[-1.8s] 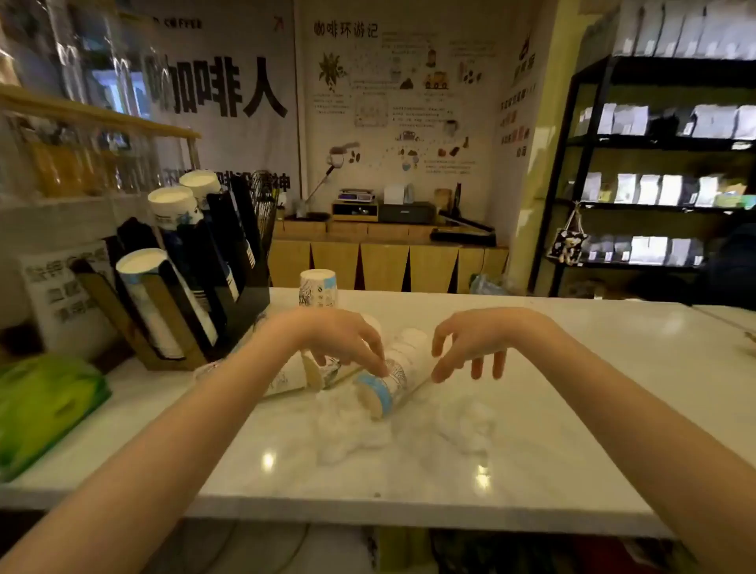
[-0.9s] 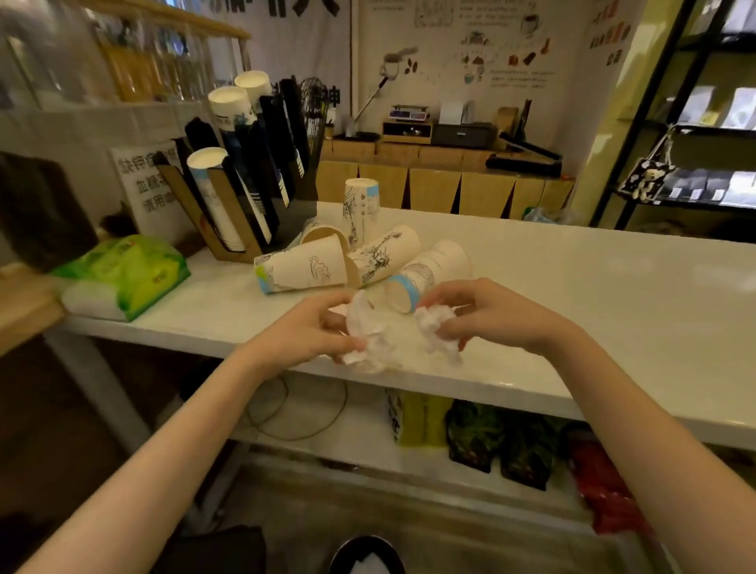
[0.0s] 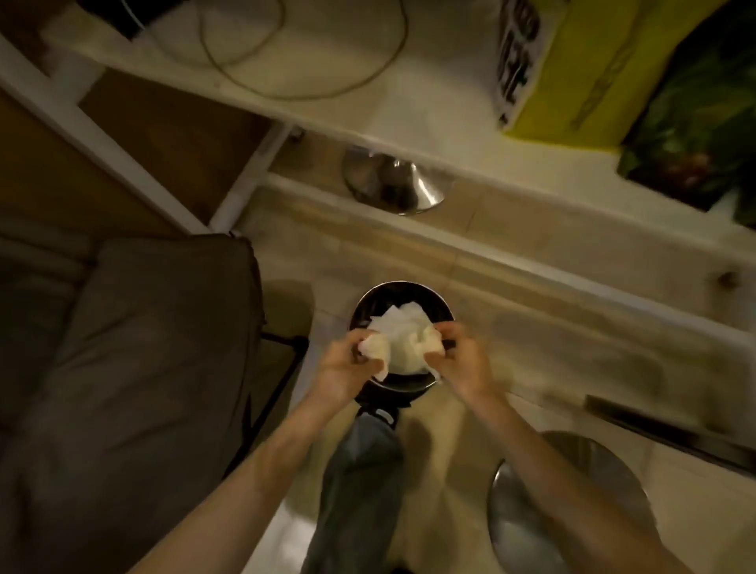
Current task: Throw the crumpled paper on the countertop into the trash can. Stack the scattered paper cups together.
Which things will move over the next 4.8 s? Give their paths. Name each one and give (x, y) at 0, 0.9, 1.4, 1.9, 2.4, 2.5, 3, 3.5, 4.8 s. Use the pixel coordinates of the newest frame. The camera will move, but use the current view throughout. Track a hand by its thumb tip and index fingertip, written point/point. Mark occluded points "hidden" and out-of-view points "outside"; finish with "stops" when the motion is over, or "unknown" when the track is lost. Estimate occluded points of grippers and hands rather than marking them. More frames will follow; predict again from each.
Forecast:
crumpled white paper, larger: (376, 352) (384, 338) hidden hidden hidden hidden hidden hidden hidden
left hand: (382, 364)/(379, 339) (404, 357)/(381, 318) unknown
right hand: (425, 354)/(430, 330) (415, 334)/(430, 290) unknown

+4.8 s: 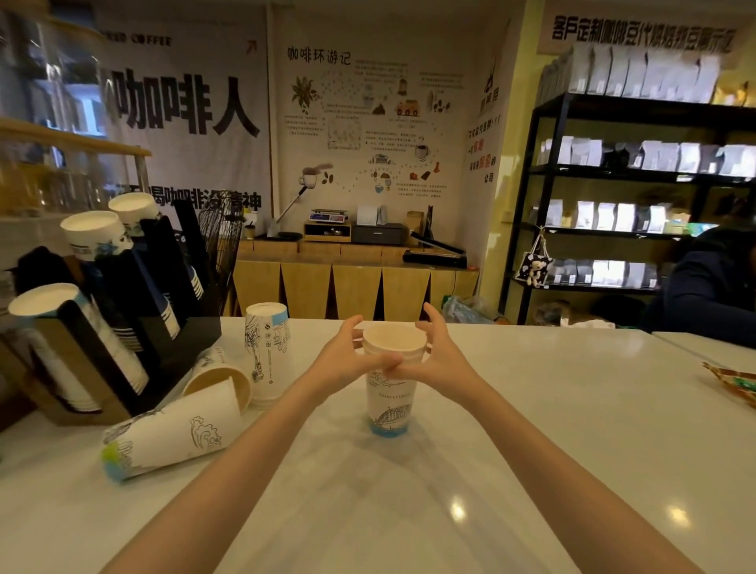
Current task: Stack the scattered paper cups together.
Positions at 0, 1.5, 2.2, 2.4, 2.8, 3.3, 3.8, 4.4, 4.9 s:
white paper cup with blue base: (391, 388) (389, 384) (389, 384) (389, 384) (389, 384) (389, 384) (389, 384) (392, 387) (357, 322)
white paper cup with green and blue base: (174, 432) (200, 410) (323, 332) (345, 315) (338, 247) (380, 271) (390, 311) (393, 330) hidden
white paper cup with brownish inside: (217, 379) (195, 349) (383, 242) (429, 252) (401, 309) (395, 340) hidden hidden hidden
left hand: (401, 356)/(363, 312) (187, 453)/(182, 377) (328, 363)/(306, 306) (355, 341)/(327, 288) (354, 269)/(318, 216) (395, 278)/(361, 240) (408, 327)/(377, 293) (408, 369)/(375, 311) (348, 293)/(317, 265)
right hand: (382, 370)/(424, 302) (218, 334)/(223, 338) (428, 228)/(425, 216) (478, 229)/(470, 219) (434, 283)/(427, 288) (424, 317)/(419, 330) (409, 277)/(410, 275) (398, 326)/(404, 309) (354, 352)/(360, 324)

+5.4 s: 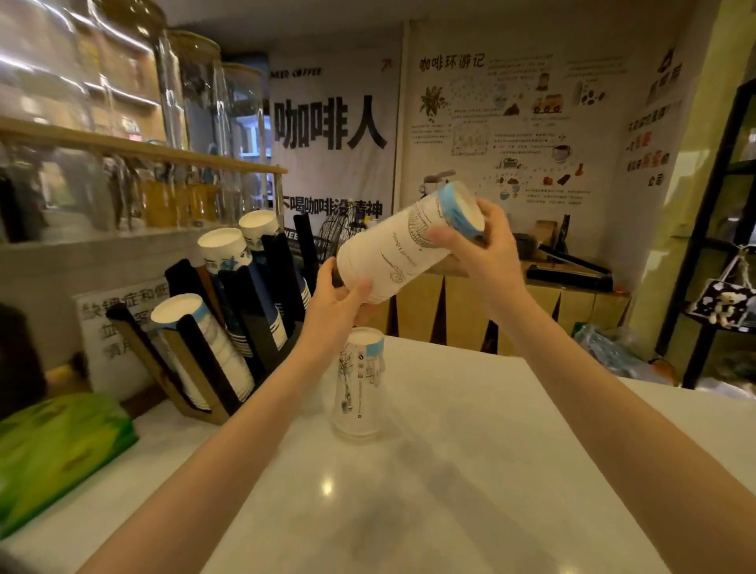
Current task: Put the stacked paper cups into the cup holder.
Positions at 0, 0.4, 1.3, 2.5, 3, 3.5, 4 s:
white paper cup with blue base: (416, 237) (373, 282) (356, 364) (282, 220) (175, 220) (142, 289) (160, 299)
white paper cup with bamboo print: (359, 382) (359, 382) (368, 427) hidden hidden hidden hidden
left hand: (370, 279)/(341, 254) (354, 324)/(334, 312) (368, 426)/(328, 380) (231, 288)/(193, 217) (183, 306)/(155, 241) (157, 294)/(131, 254) (175, 274)/(164, 270)
right hand: (431, 227)/(460, 200) (372, 245)/(396, 216) (343, 351)/(364, 309) (253, 240)/(267, 229) (145, 265)/(199, 231) (194, 286)/(172, 296) (225, 320)/(227, 343)

